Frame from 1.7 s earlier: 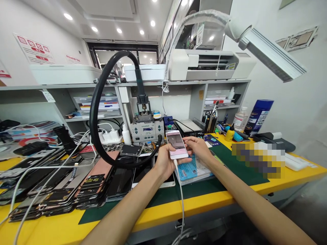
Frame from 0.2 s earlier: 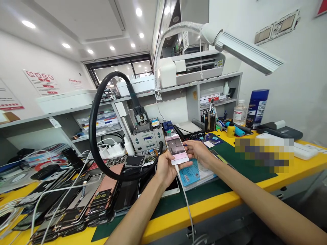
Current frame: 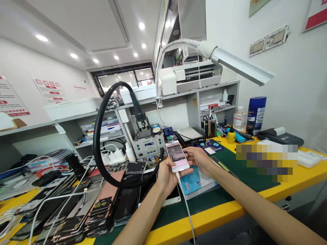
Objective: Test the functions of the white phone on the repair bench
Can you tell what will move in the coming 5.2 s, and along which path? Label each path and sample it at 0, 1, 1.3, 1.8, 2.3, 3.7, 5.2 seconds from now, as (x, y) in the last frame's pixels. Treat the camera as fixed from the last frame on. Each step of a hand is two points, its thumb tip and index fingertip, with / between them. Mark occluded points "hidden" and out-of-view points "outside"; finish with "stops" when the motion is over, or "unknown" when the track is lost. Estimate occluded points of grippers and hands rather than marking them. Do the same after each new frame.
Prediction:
left hand: (176, 165)/(183, 152) (172, 163)/(182, 151) (174, 164)/(183, 151) (174, 164)/(183, 151) (178, 166)/(181, 151) (170, 152)/(182, 151) (171, 154)/(181, 152)

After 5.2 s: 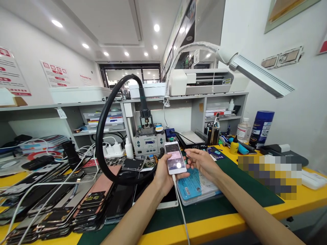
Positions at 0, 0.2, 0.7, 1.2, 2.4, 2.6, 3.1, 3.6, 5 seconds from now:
white smartphone: (175, 158) (175, 159) (175, 158) (174, 160) (175, 158) (174, 157) (167, 159) (162, 160) (160, 159)
white charging cable: (182, 209) (181, 208) (180, 208) (180, 207) (181, 207) (180, 205) (175, 207) (168, 209) (169, 223)
left hand: (173, 155)/(184, 155) (174, 156)/(184, 157) (174, 155)/(182, 156) (175, 156)/(181, 156) (171, 152)/(182, 154) (170, 151)/(180, 151) (167, 157)/(169, 152) (162, 156)/(163, 153) (158, 156)/(164, 153)
right hand: (186, 152)/(185, 151) (186, 152)/(186, 153) (189, 153)/(187, 151) (189, 155)/(188, 153) (190, 155)/(185, 152) (192, 158)/(185, 152) (189, 160)/(182, 159) (189, 159)/(182, 158) (185, 157)/(182, 154)

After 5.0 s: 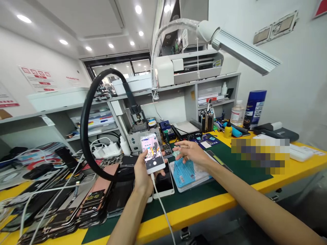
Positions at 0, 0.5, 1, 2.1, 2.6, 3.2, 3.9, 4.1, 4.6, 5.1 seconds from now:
white smartphone: (152, 153) (152, 152) (154, 139) (155, 143) (153, 146) (154, 146) (160, 149) (159, 149) (158, 154) (158, 153)
white charging cable: (164, 210) (160, 211) (171, 221) (162, 200) (161, 200) (160, 191) (163, 178) (159, 174) (156, 172) (162, 191)
left hand: (149, 151)/(156, 146) (144, 150)/(155, 144) (143, 135)/(161, 132) (147, 140)/(160, 138) (146, 141)/(158, 139) (146, 141)/(158, 138) (153, 140)/(165, 140) (153, 140)/(165, 141) (150, 144)/(164, 146) (150, 147)/(161, 145)
right hand: (178, 148)/(175, 145) (176, 149)/(175, 146) (177, 152)/(176, 147) (175, 148)/(173, 148) (210, 125)/(212, 123) (197, 116)/(194, 113) (163, 147)/(161, 149) (164, 149)/(160, 147) (162, 154)/(156, 150) (162, 156)/(156, 148)

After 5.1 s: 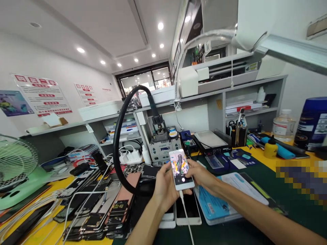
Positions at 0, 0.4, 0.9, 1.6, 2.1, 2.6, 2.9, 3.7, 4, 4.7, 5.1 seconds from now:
white charging cable: (188, 219) (188, 224) (189, 227) (191, 230) (191, 232) (191, 232) (190, 230) (189, 231) stops
left hand: (173, 162)/(184, 161) (173, 162)/(184, 160) (172, 161)/(184, 159) (174, 163)/(184, 158) (179, 167)/(184, 163) (175, 163)/(184, 159) (173, 162)/(182, 158) stops
right hand: (186, 175)/(179, 163) (181, 167)/(178, 163) (184, 172)/(179, 164) (185, 172)/(179, 165) (185, 173)/(178, 165) (185, 172)/(179, 165) (183, 163)/(182, 154) (181, 170)/(177, 158) stops

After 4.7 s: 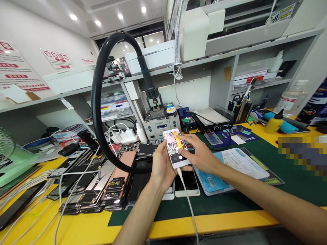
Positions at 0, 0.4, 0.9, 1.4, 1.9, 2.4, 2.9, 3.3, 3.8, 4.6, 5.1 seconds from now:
right hand: (181, 149)/(176, 136) (182, 149)/(177, 136) (186, 145)/(182, 132) (186, 147)/(178, 134) (185, 150)/(175, 139) (185, 151)/(176, 142) (184, 153)/(176, 144) (185, 152)/(175, 142) stops

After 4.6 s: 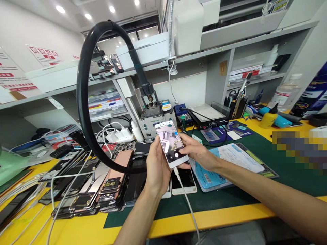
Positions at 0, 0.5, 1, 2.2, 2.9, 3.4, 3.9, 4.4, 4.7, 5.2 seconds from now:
white smartphone: (171, 144) (172, 143) (171, 143) (173, 143) (176, 145) (179, 140) (176, 147) (178, 149) stops
white charging cable: (190, 206) (189, 206) (188, 206) (187, 204) (179, 176) (180, 166) (187, 196) (186, 198) (186, 200) (188, 203)
left hand: (161, 137)/(173, 131) (161, 137)/(173, 131) (159, 136)/(173, 131) (158, 137)/(175, 133) (162, 135)/(180, 136) (172, 129)/(186, 132) (163, 137)/(181, 138) (166, 140)/(183, 140) (167, 140)/(184, 140) (170, 141)/(185, 141)
right hand: (181, 151)/(171, 139) (181, 150)/(170, 139) (180, 150)/(172, 139) (180, 150)/(170, 137) (183, 144)/(171, 138) (184, 141)/(175, 134) (184, 148)/(174, 140) (179, 144)/(174, 143) (180, 142)/(174, 142) (179, 141)/(176, 146)

